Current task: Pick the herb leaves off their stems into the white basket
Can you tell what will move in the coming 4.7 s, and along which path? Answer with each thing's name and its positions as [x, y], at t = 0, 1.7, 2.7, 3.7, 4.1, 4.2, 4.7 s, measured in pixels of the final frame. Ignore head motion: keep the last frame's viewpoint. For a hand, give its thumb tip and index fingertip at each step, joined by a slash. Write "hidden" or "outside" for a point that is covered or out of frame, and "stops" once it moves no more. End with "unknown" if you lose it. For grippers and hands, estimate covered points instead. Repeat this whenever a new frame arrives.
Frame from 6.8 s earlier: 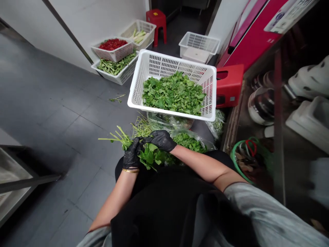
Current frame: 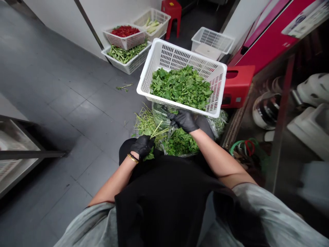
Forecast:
bunch of leafy green herb stems: [150, 137] [151, 136] [157, 140] [147, 141] [146, 141] [142, 137] [139, 135]
left hand: [157, 138]/[151, 146] [141, 129]/[142, 129] [160, 137]/[159, 132] [151, 134]/[153, 131] [143, 129]/[147, 129] [139, 127]/[142, 126] [141, 132]/[142, 118]
right hand: [164, 117]/[166, 119] [160, 120]/[160, 124] unknown

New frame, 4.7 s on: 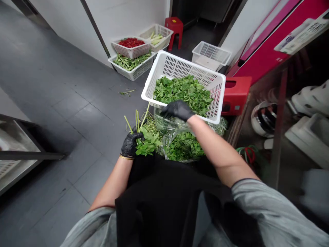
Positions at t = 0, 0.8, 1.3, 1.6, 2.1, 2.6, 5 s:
bunch of leafy green herb stems: [143, 139] [151, 150] [153, 147] [153, 148] [141, 141] [150, 143] [154, 145]
left hand: [145, 135]/[147, 123] [156, 144]/[155, 142] [155, 137]/[155, 133] [155, 135]/[156, 134] [142, 129]/[142, 129] [149, 134]/[148, 134] [156, 139]/[154, 130]
right hand: [163, 107]/[166, 112] [159, 138]/[158, 138] [154, 144]/[153, 143] [155, 141]/[158, 142] [180, 84]/[188, 79] [156, 126]/[158, 129] [157, 138]/[157, 137]

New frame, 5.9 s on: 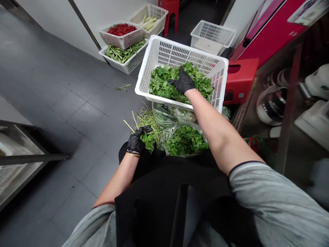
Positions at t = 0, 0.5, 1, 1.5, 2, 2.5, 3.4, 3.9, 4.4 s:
bunch of leafy green herb stems: [145, 138] [151, 139] [153, 145] [154, 147] [153, 147] [154, 146] stops
left hand: [144, 128]/[148, 127] [152, 135]/[153, 136] [155, 142]/[155, 141] [154, 137]/[154, 135] [152, 134]/[152, 135] [156, 144]/[151, 149] unknown
right hand: [171, 76]/[175, 77] [149, 120]/[151, 123] [152, 142]/[154, 138] [154, 141]/[157, 143] [153, 141]/[155, 141] [155, 132]/[158, 137] [160, 135]/[161, 137] [160, 135]/[162, 136] [162, 145]/[162, 147]

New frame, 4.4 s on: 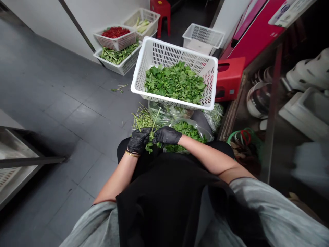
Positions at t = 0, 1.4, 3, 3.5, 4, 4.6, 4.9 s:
left hand: [151, 130]/[150, 134] [137, 120]/[143, 118] [151, 138]/[151, 137] [158, 144]/[153, 143] [151, 135]/[151, 136] [134, 121]/[134, 118] [138, 115]/[143, 117]
right hand: [158, 139]/[158, 141] [144, 135]/[144, 137] [154, 136]/[157, 137] [153, 136]/[156, 134] [155, 138]/[158, 138] [180, 54]/[178, 60] [190, 56]/[173, 65]

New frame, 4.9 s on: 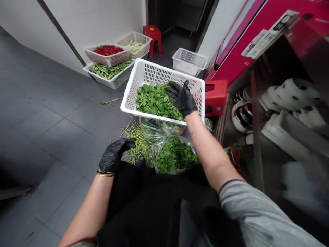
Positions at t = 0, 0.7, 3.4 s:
left hand: [129, 141]/[135, 142] [180, 176]/[175, 181] [177, 164]/[173, 161]
right hand: [183, 84]/[166, 90] [198, 118]/[174, 99] unknown

